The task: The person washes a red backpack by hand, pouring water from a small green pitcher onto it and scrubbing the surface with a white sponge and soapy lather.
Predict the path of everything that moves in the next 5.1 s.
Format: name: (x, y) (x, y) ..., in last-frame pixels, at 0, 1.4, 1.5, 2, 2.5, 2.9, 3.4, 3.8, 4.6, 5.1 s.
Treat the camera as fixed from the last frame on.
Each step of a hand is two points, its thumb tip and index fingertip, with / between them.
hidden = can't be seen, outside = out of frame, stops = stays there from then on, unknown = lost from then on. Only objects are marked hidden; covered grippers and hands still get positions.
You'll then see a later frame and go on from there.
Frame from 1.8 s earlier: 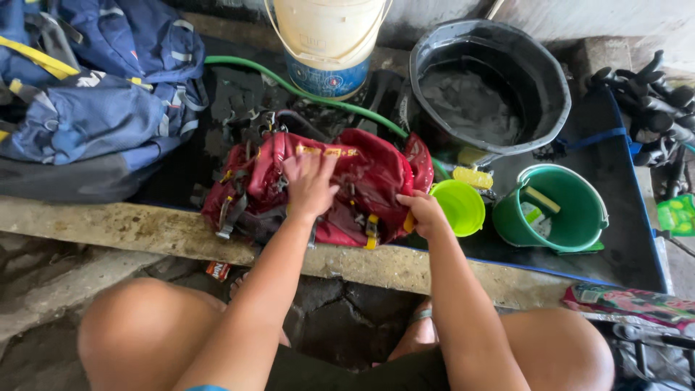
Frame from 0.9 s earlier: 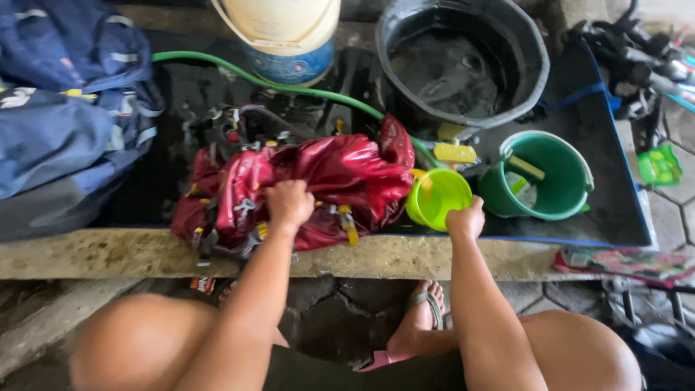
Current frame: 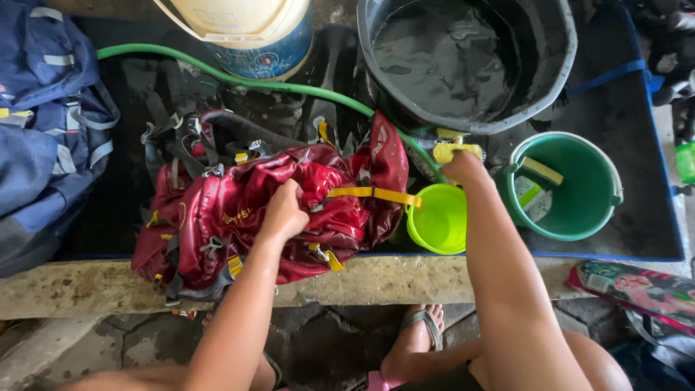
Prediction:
red backpack: (271, 212) (274, 226) (275, 223) (274, 223) (274, 220) (276, 212) (276, 225) (272, 229) stops
white and green sponge: (530, 195) (530, 195) (530, 195) (530, 195) (530, 195) (519, 190) (456, 179) (258, 239) (249, 243) (271, 238)
yellow scrub brush: (457, 153) (336, 192) (298, 206) (271, 235) (417, 166) stops
left hand: (304, 216)/(300, 198) (283, 269)/(232, 222) (278, 263)/(234, 220) (283, 270)/(236, 220) (283, 228)/(260, 203) (297, 244)/(275, 206) (268, 240)/(252, 220) (267, 259)/(239, 227) (258, 255)/(235, 227) (258, 255)/(236, 225)
right hand: (448, 169)/(452, 155) (321, 207)/(335, 188) (289, 231)/(310, 207) (285, 234)/(278, 216) (465, 155)/(479, 160) (508, 190)/(531, 185) (462, 172)/(475, 165) (269, 247)/(275, 221) (260, 251)/(262, 223) (283, 245)/(274, 229)

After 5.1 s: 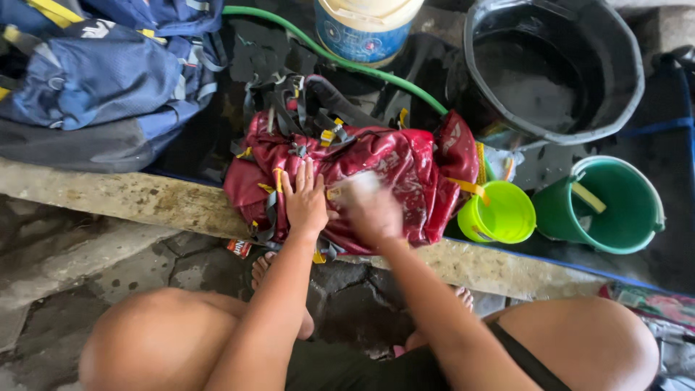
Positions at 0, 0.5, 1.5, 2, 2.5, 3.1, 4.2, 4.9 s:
white and green sponge: (359, 188) (378, 198) (355, 198) (335, 204) (342, 213) (365, 214) (417, 193) (418, 185)
left hand: (333, 206)/(321, 175) (334, 193)/(327, 185) (310, 162)/(302, 167) (315, 176)/(310, 169) (316, 183)/(315, 168) (312, 180)/(314, 168) (404, 210)/(402, 195) (406, 200)/(403, 184)
right hand: (359, 201)/(358, 184) (376, 219)/(372, 209) (364, 203)/(368, 187) (329, 218)/(333, 203) (337, 228)/(334, 206) (358, 232)/(352, 216) (416, 204)/(428, 175) (404, 206)/(409, 181)

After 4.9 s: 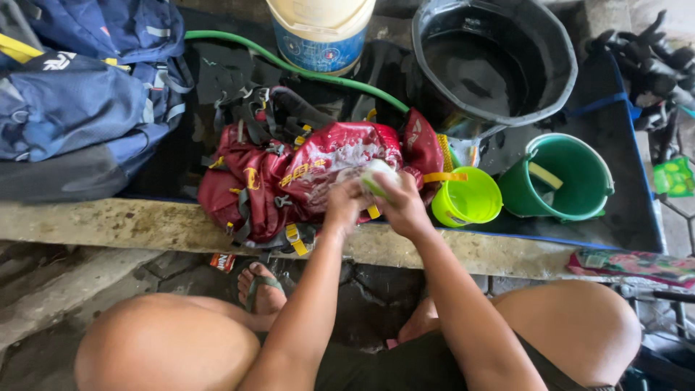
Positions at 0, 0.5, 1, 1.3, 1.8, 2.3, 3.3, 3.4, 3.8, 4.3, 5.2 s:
white and green sponge: (379, 179) (371, 179) (385, 188) (381, 175) (370, 191) (361, 190) (361, 192) (386, 189) (365, 180) (357, 173) (332, 149)
left hand: (374, 197)/(369, 183) (370, 199)/(365, 180) (356, 200)/(352, 183) (356, 194)/(346, 179) (350, 182)/(347, 180) (343, 180)/(336, 172) (338, 194)/(346, 187) (338, 194)/(343, 188) (342, 200)/(345, 203) (356, 222)/(352, 202) (369, 219)/(363, 213)
right hand: (371, 203)/(372, 178) (368, 199)/(368, 176) (378, 206)/(382, 182) (374, 189)/(392, 168) (356, 205)/(369, 184) (350, 210)/(365, 185) (350, 210)/(359, 185) (368, 205)/(378, 183) (354, 203)/(368, 178) (347, 193)/(350, 171) (327, 178)/(339, 158)

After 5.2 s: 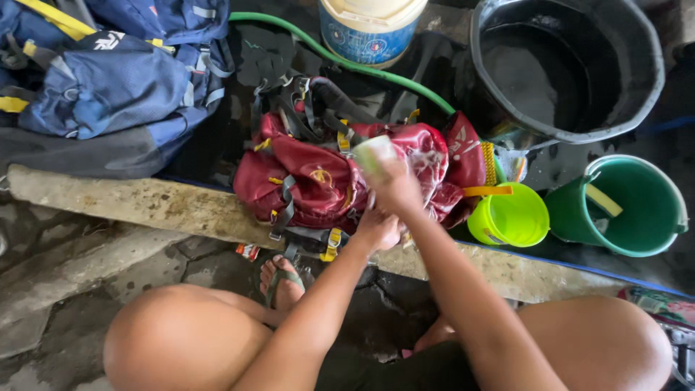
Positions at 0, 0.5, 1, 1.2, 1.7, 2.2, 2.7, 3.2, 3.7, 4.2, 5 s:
red backpack: (356, 176) (353, 187) (358, 178) (358, 178) (358, 178) (358, 178) (361, 182) (364, 183) stops
white and green sponge: (375, 155) (457, 152) (457, 152) (457, 152) (457, 152) (457, 152) (456, 155) (367, 184) (293, 168) (366, 154) (315, 179)
left hand: (402, 226)/(396, 219) (335, 191)/(320, 163) (398, 166)/(402, 159) (410, 174)/(412, 162) (421, 165)/(420, 155) (405, 158)/(401, 154) (306, 187)/(283, 176) (272, 162)/(268, 162) (277, 168)/(274, 170) (272, 167)/(271, 171) (269, 168)/(267, 172)
right hand: (364, 180)/(379, 161) (412, 191)/(408, 178) (402, 167)/(411, 169) (411, 167)/(420, 174) (412, 163)/(415, 174) (412, 148)/(419, 151) (441, 151)/(464, 146) (362, 190)/(371, 171) (285, 187)/(294, 159) (350, 157)/(388, 156) (318, 198)/(316, 171)

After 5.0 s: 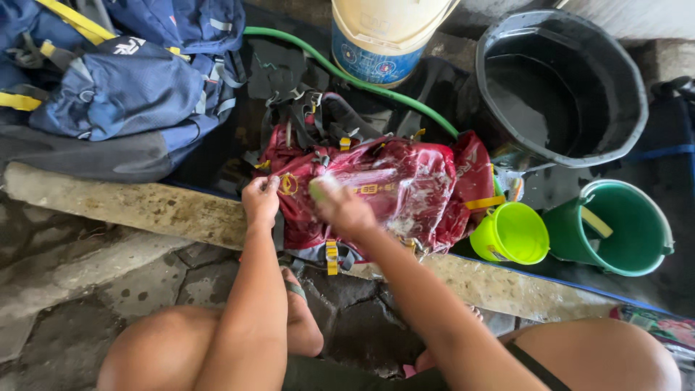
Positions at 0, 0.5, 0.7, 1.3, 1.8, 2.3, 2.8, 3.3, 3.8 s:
white and green sponge: (325, 190) (344, 167) (409, 158) (384, 187) (450, 187) (418, 189) (416, 194) (377, 181) (371, 177)
left hand: (277, 178)/(275, 181) (275, 177)/(273, 179) (276, 178)/(273, 181) (284, 174)/(276, 171) (377, 220)/(381, 218) (371, 241)/(370, 237) (355, 206)/(349, 185) (367, 240)/(340, 192) (371, 239)/(341, 194)
right hand: (326, 209)/(325, 182) (347, 178)/(368, 171) (405, 166)/(415, 159) (400, 198)/(414, 192) (441, 189)/(459, 173) (416, 206)/(418, 196) (403, 215)/(408, 192) (369, 201)/(374, 184) (367, 189)/(383, 191)

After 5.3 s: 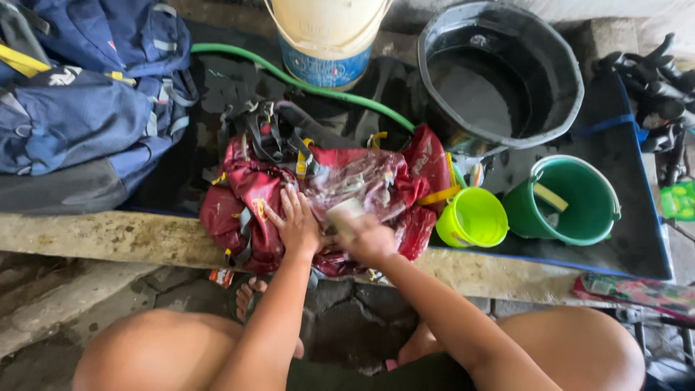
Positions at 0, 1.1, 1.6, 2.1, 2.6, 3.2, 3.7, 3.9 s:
white and green sponge: (345, 215) (332, 215) (389, 196) (393, 184) (343, 211) (365, 203) (365, 204) (408, 207)
left hand: (330, 235)/(299, 196) (299, 202)/(296, 203) (286, 203)/(284, 197) (297, 206)/(296, 188) (345, 237)/(325, 197) (349, 237)/(329, 197) (345, 229)/(326, 196) (329, 214)/(323, 205)
right hand: (342, 235)/(345, 207) (324, 231)/(352, 214) (370, 210)/(383, 200) (376, 191)/(389, 177) (337, 230)/(341, 201) (352, 225)/(366, 209) (351, 219)/(366, 193) (394, 212)/(411, 197)

